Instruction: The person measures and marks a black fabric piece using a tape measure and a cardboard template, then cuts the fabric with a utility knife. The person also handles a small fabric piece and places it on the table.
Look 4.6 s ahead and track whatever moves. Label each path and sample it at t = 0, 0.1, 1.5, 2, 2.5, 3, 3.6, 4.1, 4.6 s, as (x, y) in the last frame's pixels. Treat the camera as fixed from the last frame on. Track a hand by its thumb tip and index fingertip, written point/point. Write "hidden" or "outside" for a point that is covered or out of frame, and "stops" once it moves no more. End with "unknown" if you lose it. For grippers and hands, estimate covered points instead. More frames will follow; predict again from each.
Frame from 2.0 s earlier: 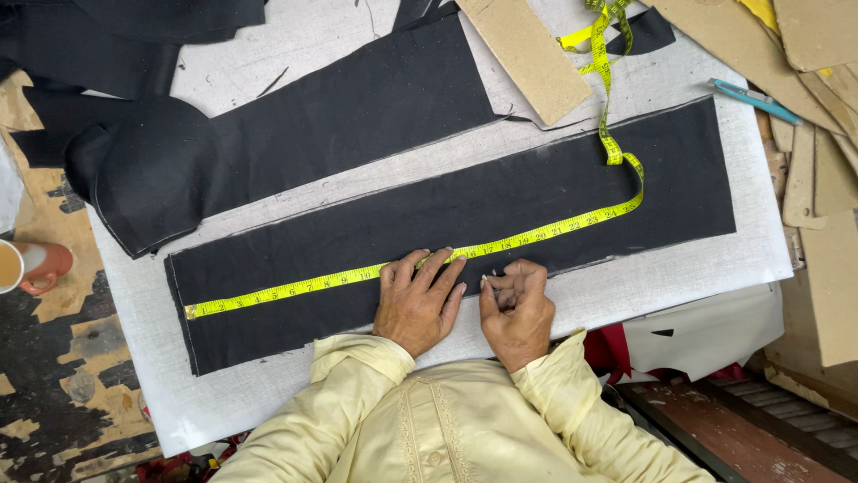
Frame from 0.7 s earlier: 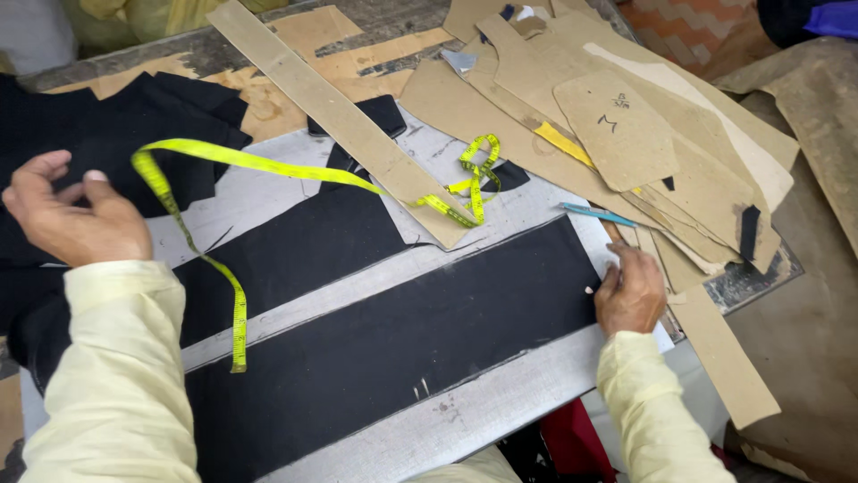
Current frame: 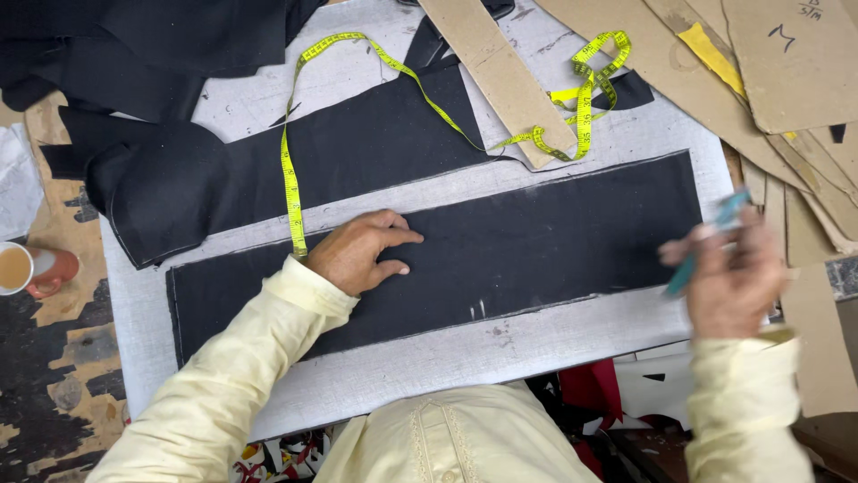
teal utility knife: (705, 244) (577, 270) (451, 229) (475, 363) (537, 326) (624, 366) (626, 232) (715, 192) (725, 194)
black fabric panel with chalked edges: (342, 309) (342, 309) (342, 309) (342, 309) (291, 299) (413, 361) (444, 271) (469, 38) (469, 38)
left hand: (405, 273)/(421, 240) (404, 256)/(425, 221) (441, 213)/(460, 214) (455, 210)/(456, 204) (436, 253)/(433, 240) (334, 330)/(333, 312) (314, 269)/(312, 256) (462, 222)/(444, 172) (474, 235)/(469, 217)
right hand: (704, 234)/(719, 213) (575, 274)/(578, 250) (446, 229)/(447, 209) (474, 362)/(476, 333) (489, 341)/(509, 295) (572, 340)/(564, 334) (590, 229)/(596, 218) (689, 192)/(721, 179) (690, 199)/(714, 185)

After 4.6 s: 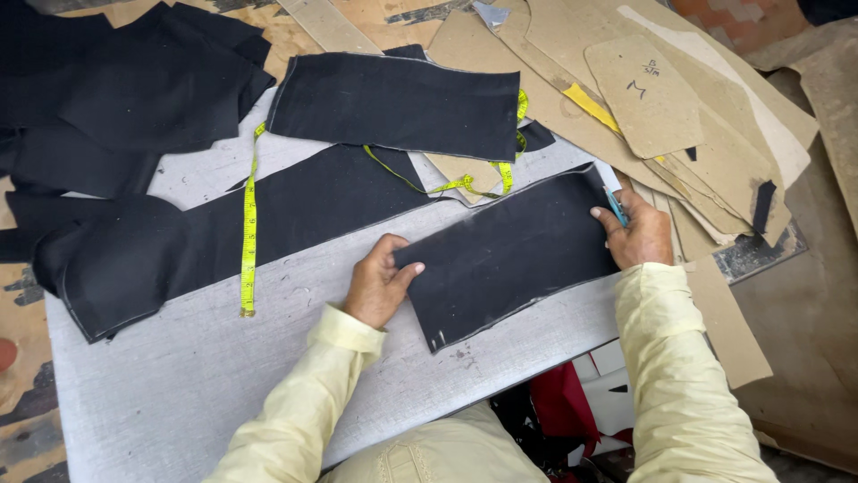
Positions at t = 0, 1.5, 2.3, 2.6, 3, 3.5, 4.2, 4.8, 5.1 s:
teal utility knife: (615, 207) (454, 304) (342, 314) (339, 323) (568, 236) (593, 246) (519, 270) (530, 257) (529, 256)
plain black fabric panel: (509, 258) (370, 298) (372, 288) (364, 293) (279, 324) (270, 330) (273, 314) stops
small square black fabric piece: hidden hidden hidden hidden (474, 241) (499, 263) (459, 276) stops
left hand: (422, 266)/(416, 251) (273, 338)/(253, 320) (290, 337)/(276, 325) (286, 341)/(293, 332) (165, 375)/(166, 359) (131, 385)/(111, 370) (446, 323)/(425, 300) (445, 324)/(436, 318) (443, 324)/(435, 305)
right hand: (591, 214)/(606, 201) (431, 313)/(430, 303) (309, 347)/(314, 347) (311, 343)/(316, 345) (534, 239)/(536, 230) (577, 255)/(577, 245) (503, 275)/(509, 260) (503, 266)/(513, 260) (502, 266)/(512, 261)

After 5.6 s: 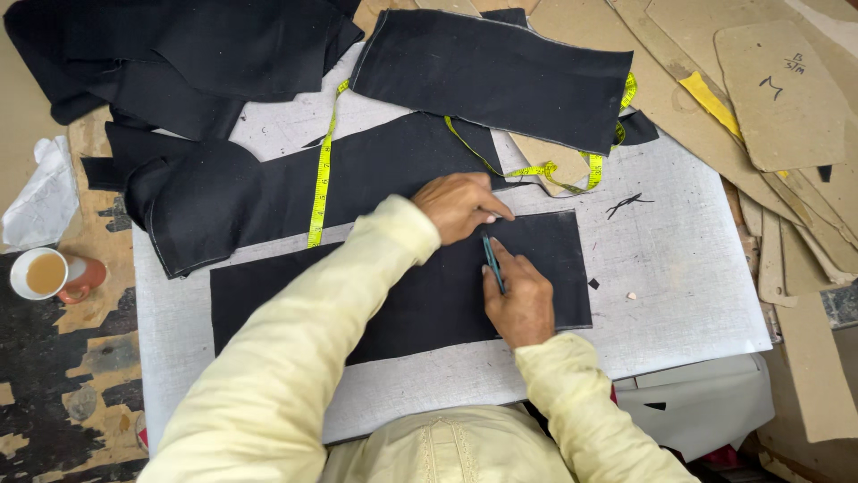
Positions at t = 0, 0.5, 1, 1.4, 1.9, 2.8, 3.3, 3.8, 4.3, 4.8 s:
teal utility knife: (492, 263) (485, 255) (548, 364) (609, 258) (513, 288) (550, 303) (545, 135) (635, 63) (438, 306) (688, 167)
black fabric panel with chalked edges: (491, 78) (491, 78) (491, 78) (491, 78) (491, 78) (491, 78) (491, 71) (497, 75) (321, 229) (474, 255)
plain black fabric panel: (382, 306) (382, 306) (382, 306) (350, 303) (352, 307) (387, 335) (393, 343) stops
small square black fabric piece: (543, 262) (543, 262) (543, 262) (541, 271) (619, 227) stops
left hand: (492, 220)/(507, 219) (492, 223)/(515, 227) (492, 229)/(505, 224) (249, 324)/(224, 307) (254, 346)/(229, 324) (280, 367)/(246, 344) (309, 367)/(290, 342) (301, 363)/(279, 343) (352, 285)/(257, 243) (283, 321)/(280, 315)
right hand: (492, 273)/(497, 244) (480, 261)/(483, 237) (546, 374)/(542, 347) (584, 266)/(595, 264) (483, 302)/(513, 259) (530, 304)/(538, 285) (518, 183)/(548, 100) (593, 75)/(625, 62) (389, 251)/(363, 243) (589, 179)/(587, 177)

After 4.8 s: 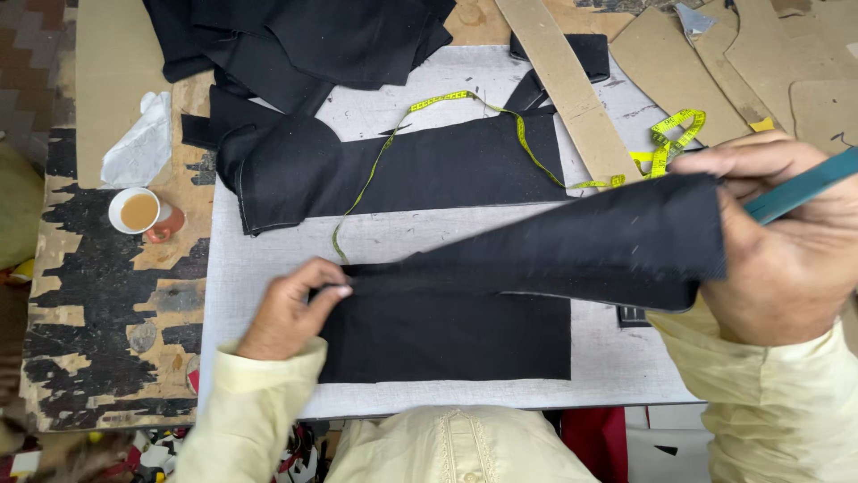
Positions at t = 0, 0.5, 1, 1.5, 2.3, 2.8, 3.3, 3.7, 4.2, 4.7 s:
teal utility knife: (798, 189) (591, 216) (591, 216) (587, 219) (587, 222) (586, 218) (585, 220) (586, 223) (567, 217) (547, 216)
black fabric panel with chalked edges: (550, 252) (441, 234) (453, 228) (449, 227) (453, 230) (450, 227) (443, 225) (440, 227) (414, 226) (398, 224)
left hand: (345, 291)/(343, 284) (314, 245)/(291, 212) (337, 237)/(310, 211) (338, 235)/(305, 205) (340, 231)/(325, 208) (332, 234)/(307, 198) (330, 232)/(313, 210) (330, 235)/(319, 222) (297, 229)/(287, 213) (281, 227)/(273, 214)
right hand: (690, 191)/(691, 189) (557, 225)/(570, 218) (555, 230)/(570, 224) (557, 231)/(567, 224) (553, 235)/(565, 235) (555, 234)/(568, 232) (552, 232)/(568, 227) (556, 235)/(565, 233) (539, 236)/(549, 233) (522, 240)/(534, 235)

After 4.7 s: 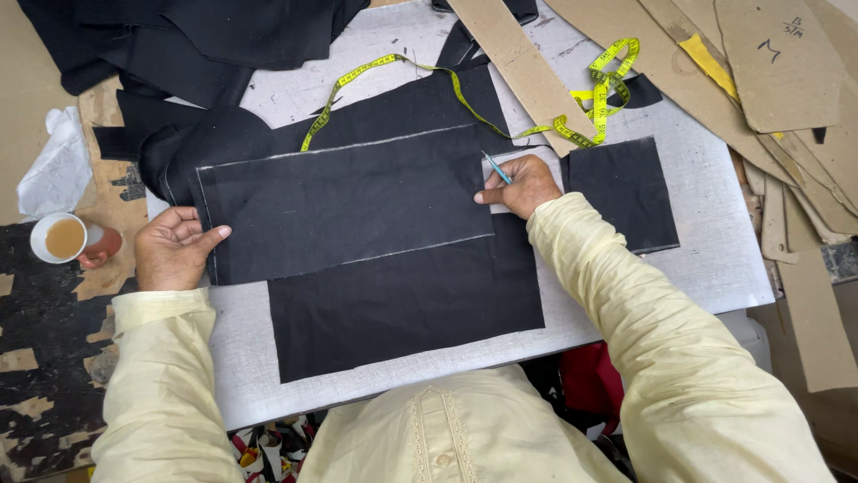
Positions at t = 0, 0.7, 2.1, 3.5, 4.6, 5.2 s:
teal utility knife: (497, 170) (499, 246) (531, 392) (542, 281) (511, 264) (700, 196)
plain black fabric panel: (408, 301) (408, 301) (408, 301) (388, 308) (364, 286) (363, 285)
left hand: (226, 228)/(214, 216) (467, 253)/(476, 233) (474, 261)/(495, 220) (279, 347)/(264, 329) (258, 298)/(251, 288) (275, 299)/(259, 287)
right hand: (478, 199)/(489, 193) (494, 251)/(501, 222) (534, 384)/(523, 355) (498, 303)/(498, 287) (469, 274)/(484, 262) (671, 194)/(696, 186)

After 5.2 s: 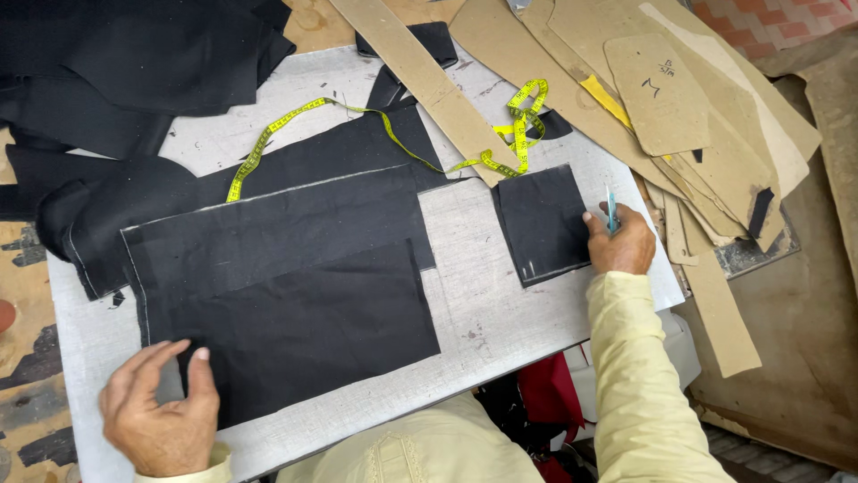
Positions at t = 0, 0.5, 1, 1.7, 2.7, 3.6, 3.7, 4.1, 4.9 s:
teal utility knife: (611, 215) (568, 250) (604, 240) stops
small square black fabric piece: (544, 224) (487, 267) (491, 275) (487, 273) (485, 271) (489, 256) (491, 258) (520, 264) (520, 264)
left hand: (208, 359)/(189, 349) (454, 310)/(436, 261) (460, 296)/(433, 273) (455, 270)/(418, 243) (433, 275)/(419, 259) (526, 348)/(540, 319) (527, 347)/(541, 316) (497, 254)/(502, 226) (519, 295)/(503, 231)
right hand: (587, 215)/(607, 207) (528, 267)/(528, 261) (593, 245)/(604, 231) (509, 297)/(508, 271) (502, 310)/(500, 282) (496, 227)/(523, 182) (494, 222)/(524, 178) (514, 240)/(523, 232) (547, 319)/(542, 311)

